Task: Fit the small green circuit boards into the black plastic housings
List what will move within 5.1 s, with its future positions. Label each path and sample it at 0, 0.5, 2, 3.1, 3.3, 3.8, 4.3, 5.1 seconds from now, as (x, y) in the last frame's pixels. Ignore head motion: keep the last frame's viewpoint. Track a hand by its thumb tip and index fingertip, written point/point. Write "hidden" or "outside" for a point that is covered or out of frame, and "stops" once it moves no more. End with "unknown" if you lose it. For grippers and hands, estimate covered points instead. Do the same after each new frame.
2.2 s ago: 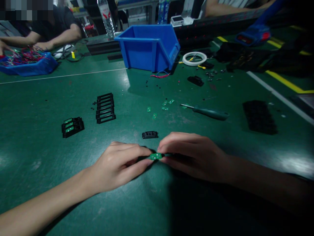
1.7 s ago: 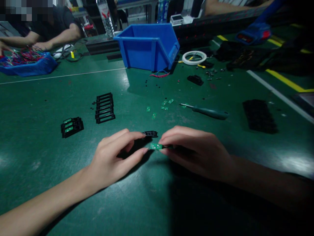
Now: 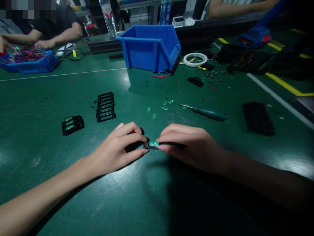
left hand: (148, 151)/(150, 144) (148, 150)/(150, 144) (146, 151)/(147, 141) (141, 154)/(142, 156) (142, 154)/(143, 157) (141, 153)/(141, 157) (141, 155)/(138, 161) (142, 154)/(146, 149)
right hand: (162, 150)/(158, 148) (162, 149)/(157, 149) (163, 149)/(155, 146) (176, 113)/(163, 108) (167, 133)/(166, 98) (170, 129)/(170, 97) (175, 119)/(169, 102) (171, 120)/(163, 113)

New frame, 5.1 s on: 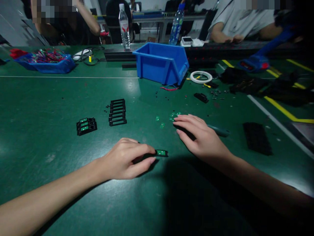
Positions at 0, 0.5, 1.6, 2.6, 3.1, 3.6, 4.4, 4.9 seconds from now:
right hand: (180, 132)/(173, 125) (179, 155)/(174, 151) (178, 163)/(170, 158) (177, 163)/(169, 157) (178, 163)/(170, 158) stops

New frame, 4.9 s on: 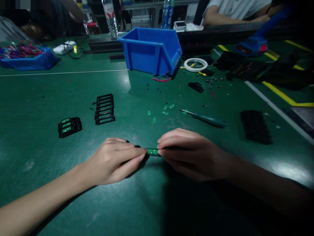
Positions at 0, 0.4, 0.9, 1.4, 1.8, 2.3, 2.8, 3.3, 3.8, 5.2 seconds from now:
small green circuit board: (153, 151) (152, 150) (152, 152) (151, 153) (151, 153) (151, 153) (150, 152) (150, 150) (148, 157) (160, 145)
right hand: (169, 162)/(160, 158) (169, 162)/(160, 158) (169, 163)/(160, 160) (168, 168)/(159, 164) (168, 168)/(160, 165) (168, 169)/(159, 167) (169, 168)/(158, 161) (170, 168)/(158, 158) (169, 172)/(156, 164) (164, 151)/(161, 148)

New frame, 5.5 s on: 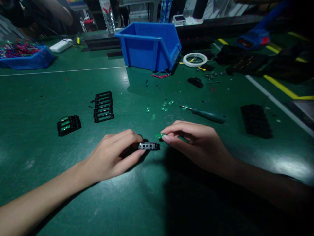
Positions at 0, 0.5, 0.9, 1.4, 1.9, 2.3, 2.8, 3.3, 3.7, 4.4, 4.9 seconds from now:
black plastic housing: (149, 146) (143, 136) (144, 136) (145, 138) (145, 138) (145, 138) (145, 138) (146, 138) (147, 137) (146, 141) (144, 138)
left hand: (141, 153)/(143, 146) (137, 142)/(137, 139) (137, 142)/(137, 138) (139, 145)/(140, 140) (139, 145)/(140, 140) (137, 144)/(140, 139) (139, 145)/(141, 138) (139, 145)/(141, 138) (140, 146)/(143, 138) (140, 148)/(144, 140) (139, 146)/(141, 138)

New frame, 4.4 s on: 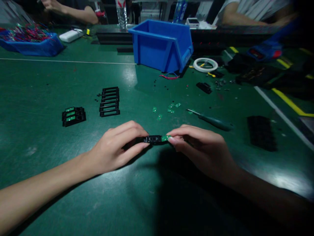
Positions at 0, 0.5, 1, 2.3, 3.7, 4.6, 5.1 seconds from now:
small green circuit board: (166, 138) (166, 136) (166, 138) (164, 143) (163, 142) (163, 141) (162, 144)
right hand: (171, 141)/(168, 139) (170, 141)/(168, 138) (171, 140)/(169, 138) (169, 146)/(167, 144) stops

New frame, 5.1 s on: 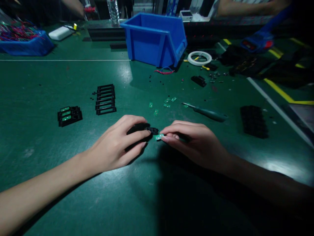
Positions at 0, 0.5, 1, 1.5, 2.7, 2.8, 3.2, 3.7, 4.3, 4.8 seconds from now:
black plastic housing: (151, 131) (149, 124) stops
left hand: (143, 143)/(152, 134) (141, 136)/(147, 127) (141, 133)/(144, 122) (137, 134)/(144, 127) (137, 128)/(143, 127) (136, 129)/(143, 128) (137, 129)/(143, 128) (140, 134)/(141, 136) (142, 138)/(149, 133) (142, 137)/(147, 132)

